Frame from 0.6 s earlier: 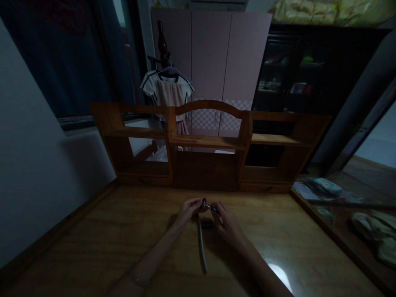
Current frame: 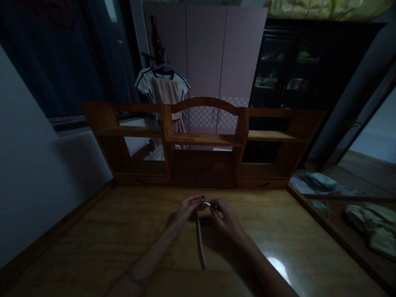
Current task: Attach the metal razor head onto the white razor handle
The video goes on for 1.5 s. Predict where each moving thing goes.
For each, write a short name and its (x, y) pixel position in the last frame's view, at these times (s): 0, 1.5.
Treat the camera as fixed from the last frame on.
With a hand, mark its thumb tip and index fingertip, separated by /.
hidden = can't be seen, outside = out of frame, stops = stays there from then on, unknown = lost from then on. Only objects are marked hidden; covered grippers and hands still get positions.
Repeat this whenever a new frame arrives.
right hand: (214, 209)/(210, 207) (212, 207)/(211, 215)

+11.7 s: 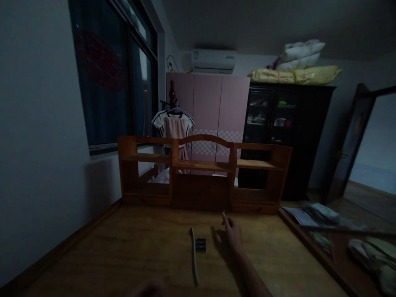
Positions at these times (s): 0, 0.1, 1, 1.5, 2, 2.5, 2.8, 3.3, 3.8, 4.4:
white toothbrush: (194, 256) (194, 256) (193, 210) (202, 216) (201, 214) (204, 215) (203, 218) (204, 220) (200, 216) (203, 221)
left hand: (181, 265)/(180, 270) (194, 259)/(193, 268) (196, 216)/(195, 221) (198, 220)/(197, 228) (198, 221)/(197, 225) (199, 223)/(197, 227) (199, 225)/(197, 229) (201, 226)/(199, 231) (198, 222)/(197, 226) (200, 225)/(200, 227)
right hand: (225, 217)/(223, 226) (224, 219)/(222, 227) (223, 220)/(221, 217) (222, 220)/(219, 222) (224, 217)/(221, 225) unknown

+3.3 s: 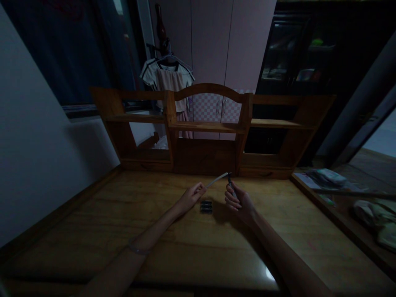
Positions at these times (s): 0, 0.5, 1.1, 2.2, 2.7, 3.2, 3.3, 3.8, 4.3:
white toothbrush: (210, 184) (204, 180) (208, 184) (209, 185) (202, 181) (208, 183) (209, 185) (205, 183) (209, 183)
left hand: (206, 190)/(204, 194) (202, 186)/(201, 190) (205, 188)/(206, 190) (205, 189)/(207, 187) (202, 186)/(204, 185) (204, 189)/(207, 187) stops

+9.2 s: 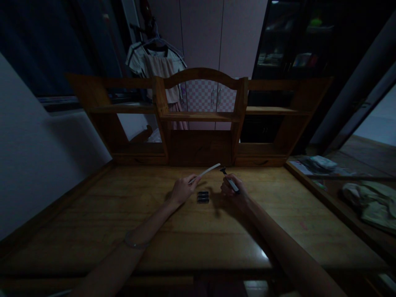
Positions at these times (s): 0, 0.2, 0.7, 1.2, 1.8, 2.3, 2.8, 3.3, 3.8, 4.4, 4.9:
left hand: (200, 179)/(201, 180) (200, 179)/(201, 180) (202, 180)/(204, 182) (204, 182)/(203, 186) (202, 181)/(200, 185) (201, 179)/(198, 183) (202, 181)/(194, 185) (197, 177)/(196, 186) (200, 179)/(200, 185) (203, 182)/(200, 187) (205, 183)/(201, 188)
right hand: (226, 176)/(233, 186) (226, 176)/(233, 186) (227, 177)/(234, 187) (227, 177)/(233, 187) (227, 177)/(234, 187) (227, 176)/(232, 185) (228, 174)/(227, 181) (227, 174)/(225, 179) (221, 179)/(222, 183) (226, 176)/(230, 183) (223, 178)/(228, 185)

